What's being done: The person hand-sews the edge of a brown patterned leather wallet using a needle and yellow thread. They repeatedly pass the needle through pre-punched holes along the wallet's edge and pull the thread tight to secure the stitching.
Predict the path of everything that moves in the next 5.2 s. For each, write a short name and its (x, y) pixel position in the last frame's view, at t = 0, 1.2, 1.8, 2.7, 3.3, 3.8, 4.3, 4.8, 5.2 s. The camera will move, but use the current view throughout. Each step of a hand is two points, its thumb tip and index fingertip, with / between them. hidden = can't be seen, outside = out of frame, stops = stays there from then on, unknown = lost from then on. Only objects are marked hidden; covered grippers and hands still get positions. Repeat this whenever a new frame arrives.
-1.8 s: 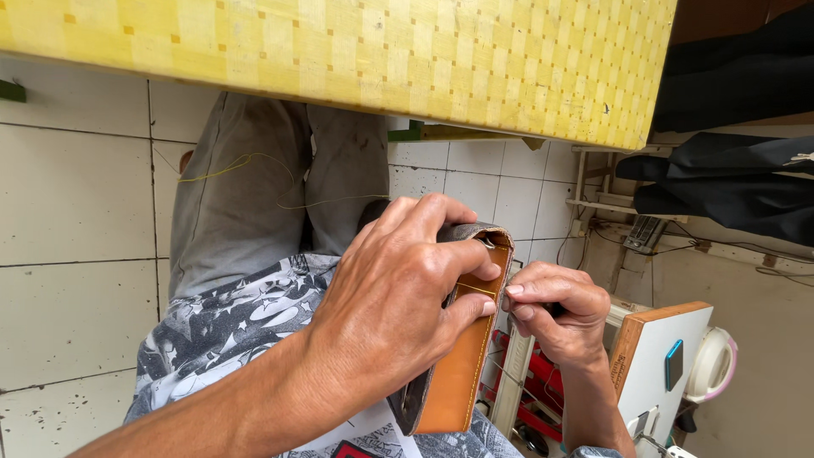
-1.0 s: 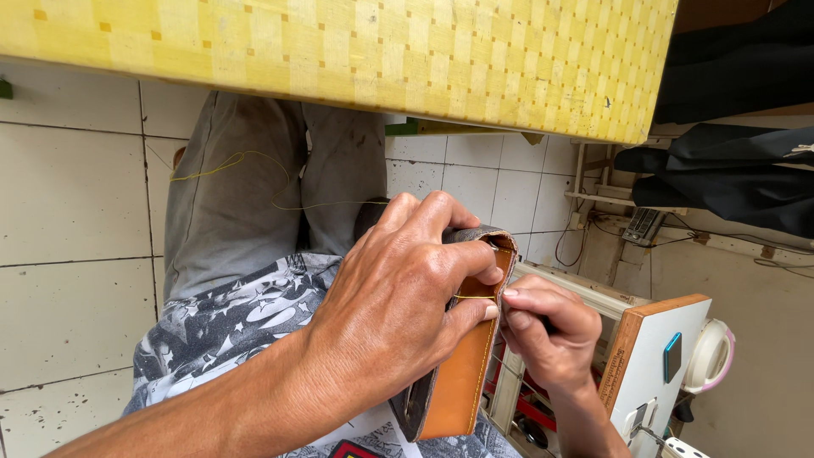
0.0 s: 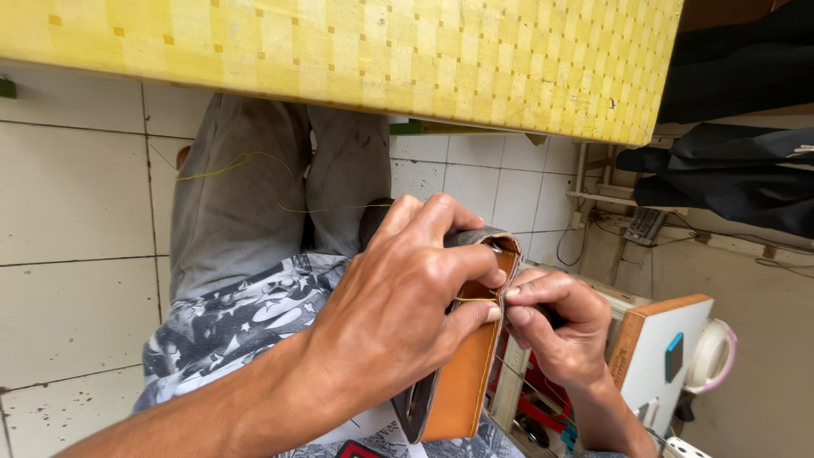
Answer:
brown patterned leather wallet: (455, 331) (370, 246) (353, 251) (313, 249) (346, 215) (333, 209) (274, 209) (267, 211) (277, 207)
wooden-handled sewing awl needle: (543, 312) (458, 237) (414, 228) (369, 218) (400, 191) (416, 183) (354, 174) (346, 184) (326, 216)
yellow thread: (476, 300) (394, 245) (373, 225) (309, 232) (343, 178) (357, 163) (282, 158) (272, 164) (269, 168)
left hand: (492, 310)/(490, 288) (360, 274)/(341, 287) (357, 220)/(362, 203) (282, 231)/(305, 217) (337, 168)/(341, 178) (314, 162)/(322, 159) (224, 131)/(236, 125) (199, 114)/(221, 109) (186, 115)/(208, 108)
right hand: (516, 312)/(512, 305) (433, 247)/(431, 235) (391, 234)/(389, 228) (348, 228)/(351, 220) (365, 186)/(367, 169) (344, 191)/(399, 169) (266, 183)/(336, 152) (265, 196)/(320, 157) (307, 230)/(318, 204)

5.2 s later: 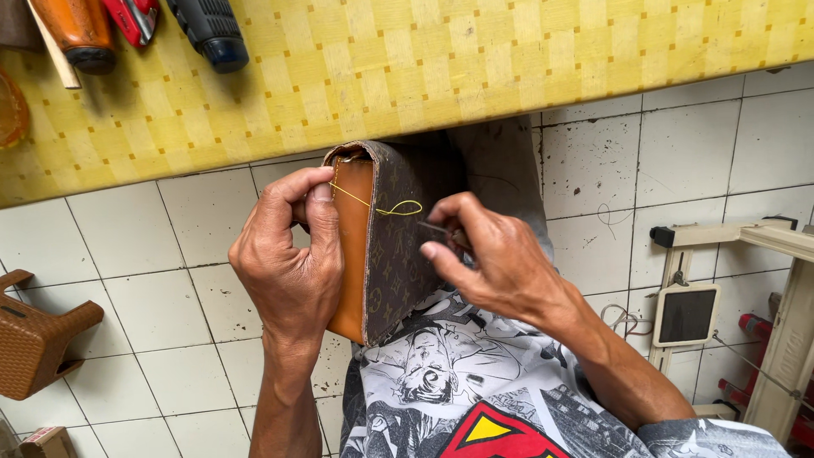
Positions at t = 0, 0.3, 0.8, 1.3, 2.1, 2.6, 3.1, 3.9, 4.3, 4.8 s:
wooden-handled sewing awl needle: (445, 233) (447, 221) (469, 212) (422, 200) (447, 196) (437, 225) (428, 231) (516, 210) (434, 218) (439, 203)
yellow thread: (379, 210) (380, 211) (386, 214) (378, 208) (372, 208) (378, 209) (380, 211) (380, 210) (376, 214) (358, 210)
left hand: (315, 185)/(327, 177) (315, 187)/(325, 178) (332, 189)/(344, 184) (332, 187)/(343, 182) (305, 188)/(313, 180) (303, 190)/(311, 182) (302, 189)/(312, 181) (328, 212)/(325, 184) (342, 227)/(343, 225) (336, 219)/(334, 205)
right hand: (427, 249)/(438, 222) (416, 227)/(418, 196) (431, 215)/(446, 232) (416, 203)/(443, 207) (445, 198)/(437, 193) (420, 230)/(421, 224) (418, 234)/(417, 231) (487, 208)/(499, 181) (401, 219)/(413, 215) (406, 205)/(415, 200)

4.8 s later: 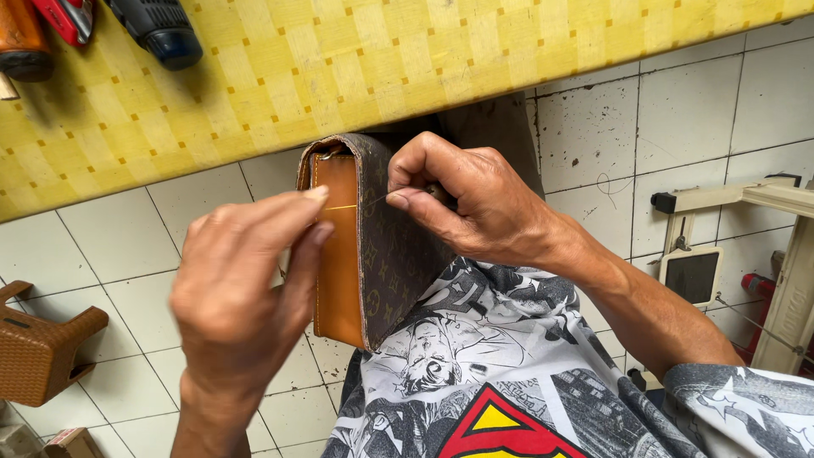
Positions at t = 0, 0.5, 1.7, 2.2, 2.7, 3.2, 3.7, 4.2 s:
brown patterned leather wallet: (379, 238) (382, 236) (386, 244) (374, 238) (370, 249) (471, 318) (515, 317) (484, 327)
wooden-handled sewing awl needle: (431, 192) (414, 216) (429, 232) (363, 227) (375, 240) (615, 326) (665, 344) (625, 325)
yellow thread: (343, 206) (352, 204) (324, 238) (315, 242) (320, 239) (489, 314) (554, 326) (510, 317)
left hand: (319, 219)/(315, 204) (343, 196)/(333, 232) (336, 248)/(301, 221) (329, 246)/(302, 216) (327, 258)/(319, 214) (512, 323)/(509, 282) (578, 339)/(572, 314) (538, 333)/(539, 306)
right hand: (395, 197)/(404, 191) (396, 219)/(401, 220) (428, 253)/(414, 216) (373, 248)/(352, 222) (390, 257)/(365, 232) (580, 329)/(571, 306) (632, 335)/(624, 314) (593, 320)/(579, 300)

